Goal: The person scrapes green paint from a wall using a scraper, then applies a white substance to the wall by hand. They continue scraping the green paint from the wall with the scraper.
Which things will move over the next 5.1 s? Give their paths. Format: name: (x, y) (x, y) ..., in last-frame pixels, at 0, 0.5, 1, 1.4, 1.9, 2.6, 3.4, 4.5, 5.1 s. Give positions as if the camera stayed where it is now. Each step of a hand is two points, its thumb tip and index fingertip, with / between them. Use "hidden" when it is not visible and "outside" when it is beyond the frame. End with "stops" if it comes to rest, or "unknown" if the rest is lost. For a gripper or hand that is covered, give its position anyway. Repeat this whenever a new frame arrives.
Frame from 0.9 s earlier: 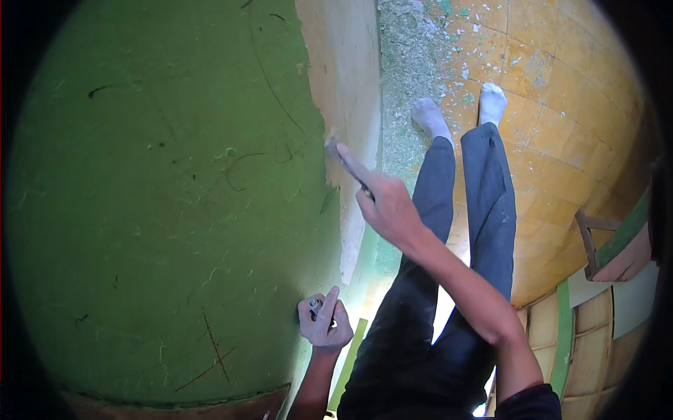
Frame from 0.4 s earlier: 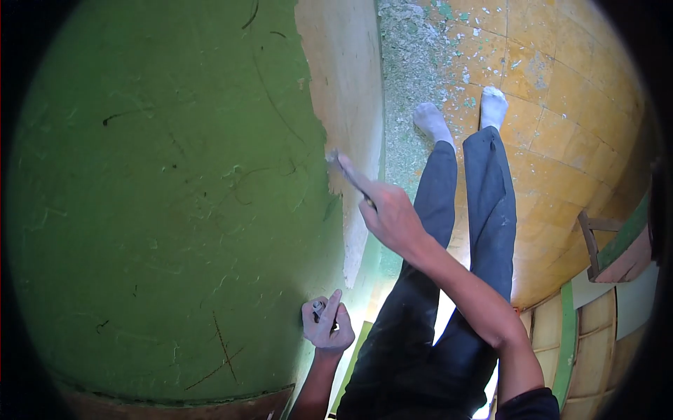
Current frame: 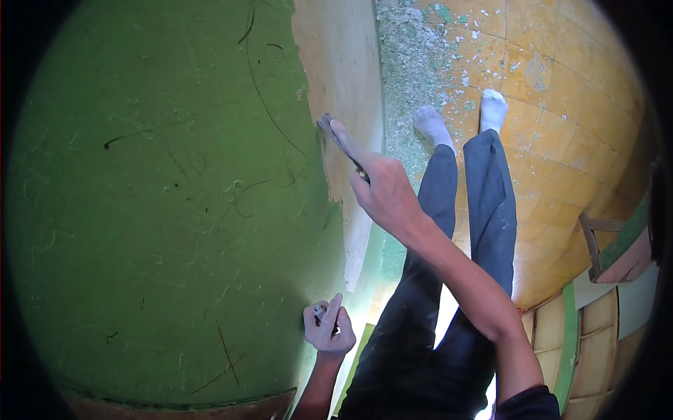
metal paint scraper: (343, 148) (346, 179) (344, 153) (348, 193) (351, 209) (342, 201) (337, 135) outside outside
right hand: (364, 184)/(342, 132) (365, 199)/(340, 149) (366, 191)/(342, 139) (368, 209)/(344, 161) (369, 228)/(348, 185) (357, 220)/(337, 172) (363, 156)/(327, 94) (349, 46)/outside (354, 25)/outside

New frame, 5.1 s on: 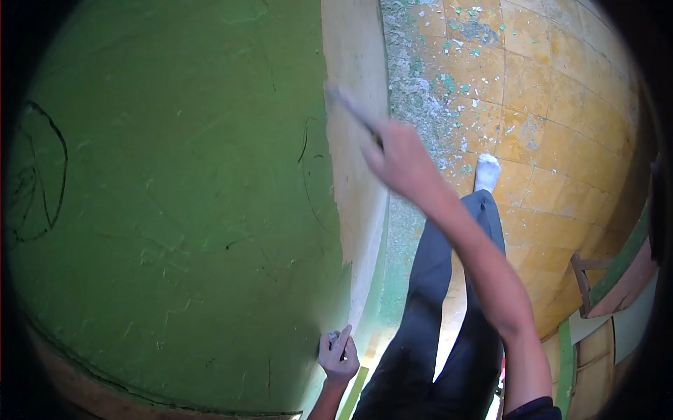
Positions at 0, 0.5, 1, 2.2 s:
metal paint scraper: (355, 113) (353, 82) (350, 13) (351, 113)
small dark and silver tool: (335, 339) (335, 340) (333, 342) (353, 335)
left hand: (346, 341)/(348, 327) (347, 341)/(348, 328) (346, 341)/(348, 327) (377, 335)/(377, 307)
right hand: (377, 142)/(345, 85) (377, 117)/(341, 61) (363, 32)/outside (390, 155)/(349, 78)

